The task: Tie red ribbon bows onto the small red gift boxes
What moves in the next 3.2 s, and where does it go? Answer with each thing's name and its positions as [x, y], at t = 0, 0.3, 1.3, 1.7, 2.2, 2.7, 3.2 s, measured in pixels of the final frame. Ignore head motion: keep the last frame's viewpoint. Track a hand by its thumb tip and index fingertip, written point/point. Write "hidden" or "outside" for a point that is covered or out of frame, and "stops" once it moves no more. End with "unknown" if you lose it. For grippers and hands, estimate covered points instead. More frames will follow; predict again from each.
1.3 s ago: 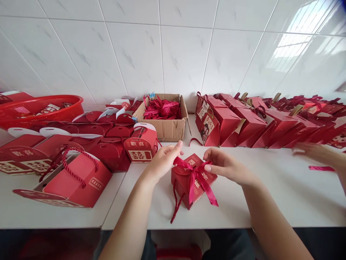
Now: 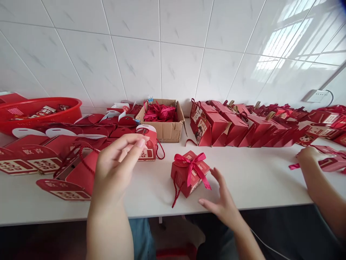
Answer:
small red gift box with ribbon bow: [189, 173] [187, 171] [256, 148] [252, 146] stops
small red gift box with rope handles: [147, 143] [147, 143] [147, 143] [147, 143] [142, 144] [157, 149] [168, 149]
left hand: [144, 143]/[148, 142] [152, 149]/[156, 150] [153, 148]/[156, 146] [128, 144]/[133, 143] [105, 139]/[107, 148] [149, 147]/[153, 142] [163, 145]/[163, 146]
right hand: [202, 198]/[216, 168] [186, 189]/[201, 164] [252, 157]/[283, 152] [252, 128]/[282, 109] [152, 150]/[154, 146] [169, 150]/[173, 152] [193, 129]/[194, 132]

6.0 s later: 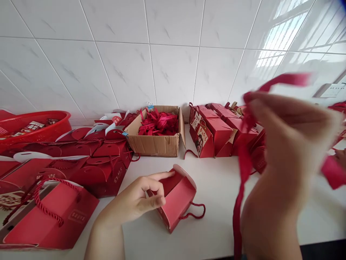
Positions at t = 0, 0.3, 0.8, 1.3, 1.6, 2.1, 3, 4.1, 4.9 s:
small red gift box with rope handles: [176, 196] [177, 201] [174, 201] [170, 195] [170, 194] [171, 184] [173, 185] [173, 186] [168, 185]
red satin ribbon: [244, 155] [216, 182] [215, 184] [212, 185] [208, 186] [206, 184] [206, 196] [203, 197] [192, 178]
red satin ribbon: hidden [195, 145] [195, 157] stops
left hand: [169, 197]/[156, 209] [172, 197]/[158, 209] [175, 228]/[163, 200] [158, 183]/[162, 178] [167, 192]/[166, 186] [164, 173]/[167, 155] [170, 171]/[178, 172] [176, 171]/[178, 174] [126, 152]/[127, 155]
right hand: [245, 108]/[242, 99] [205, 122]/[209, 107] [214, 127]/[205, 122] [210, 129]/[201, 111] [210, 125]/[204, 119] [219, 146]/[210, 143] [205, 164]/[201, 177] [195, 183]/[194, 182] [212, 184]/[210, 188]

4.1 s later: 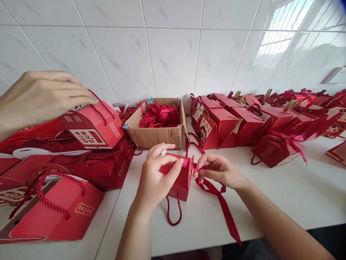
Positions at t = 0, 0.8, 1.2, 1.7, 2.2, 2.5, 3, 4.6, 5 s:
red satin ribbon: [210, 186] [197, 168] [198, 169] [189, 168] [184, 163] [179, 164] [174, 167] [205, 162] [189, 166]
left hand: [180, 162]/[183, 165] [126, 143]/[128, 147] [123, 142]/[125, 146] [106, 144]/[108, 150] [100, 144]/[103, 150] [93, 146]/[97, 150] [86, 147]/[90, 147] [163, 160]/[160, 158] [159, 160]/[157, 159]
right hand: [201, 173]/[199, 172] [217, 174]/[215, 177] [222, 173]/[228, 179] [228, 191]/[223, 183] [212, 173]/[214, 171] [213, 173]/[216, 182] [212, 169]/[221, 176] [283, 74]/[258, 109] [169, 153]/[184, 156]

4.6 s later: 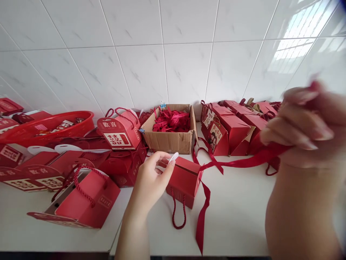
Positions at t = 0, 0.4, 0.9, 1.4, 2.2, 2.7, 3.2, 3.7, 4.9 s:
small red gift box with rope handles: [183, 181] [185, 183] [189, 186] [192, 187] [191, 183] stops
red satin ribbon: [216, 165] [201, 168] [211, 180] [212, 177] [183, 162] [186, 169] [192, 170] [193, 175] [193, 155]
left hand: [177, 161]/[173, 160] [173, 161]/[170, 160] [175, 165]/[173, 160] [177, 163]/[176, 167] [111, 149]/[118, 156] [90, 155]/[94, 163] [110, 153]/[108, 160] [104, 130]/[106, 139] [144, 88]/[154, 99]
right hand: [296, 86]/[270, 118] [182, 155]/[196, 159] [183, 159]/[195, 161] [182, 165]/[193, 165] [216, 160]/[212, 156] [222, 185]/[217, 187] [251, 175]/[247, 176] [298, 155]/[297, 172] [225, 119]/[224, 116]

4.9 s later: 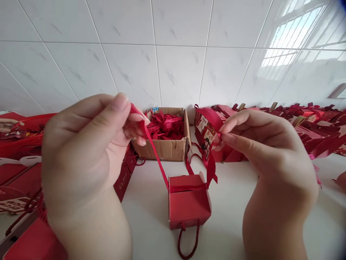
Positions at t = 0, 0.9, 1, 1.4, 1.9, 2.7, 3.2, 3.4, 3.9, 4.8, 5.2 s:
red satin ribbon: [187, 188] [183, 197] [181, 198] [180, 200] [180, 199] [185, 194] [186, 196] [186, 191] [186, 192] [186, 183] [187, 151]
left hand: [126, 100]/[137, 115] [160, 113]/[157, 96] [162, 114]/[159, 96] [156, 115]/[153, 101] [162, 120]/[154, 125] [163, 115]/[160, 112] [181, 122]/[167, 101] [192, 129]/[188, 121] [200, 136]/[187, 124] [184, 147]/[181, 162] [184, 141]/[185, 154]
right hand: [224, 136]/[223, 134] [220, 124]/[221, 116] [220, 126]/[219, 111] [228, 131]/[231, 110] [229, 125]/[228, 112] [228, 121]/[229, 102] [221, 121]/[234, 85] [205, 127]/[201, 122] [197, 135]/[186, 132] [196, 155]/[189, 165] [195, 145]/[192, 156]

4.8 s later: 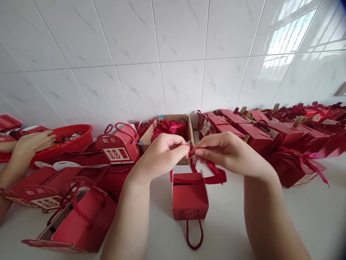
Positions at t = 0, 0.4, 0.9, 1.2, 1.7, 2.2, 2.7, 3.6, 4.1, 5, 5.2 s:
red satin ribbon: [190, 176] [190, 151] [189, 148] [187, 147] [182, 146] [185, 158] [189, 177] [196, 173] [192, 177] [188, 181] [187, 181]
left hand: [188, 148]/[186, 160] [187, 143]/[189, 153] [187, 149]/[186, 147] [184, 145]/[185, 143] [164, 145]/[165, 145] [149, 152]/[147, 156] [154, 163]/[151, 170] [188, 185]/[186, 184] [168, 173]/[160, 164] [178, 190]/[163, 198] [177, 186]/[162, 194]
right hand: [197, 154]/[192, 162] [197, 146]/[195, 156] [194, 142]/[197, 154] [192, 142]/[190, 150] [205, 132]/[203, 138] [224, 149]/[221, 150] [227, 163]/[229, 169] [223, 170]/[226, 177] [224, 170]/[230, 176] [229, 166]/[235, 173] [231, 164]/[236, 172]

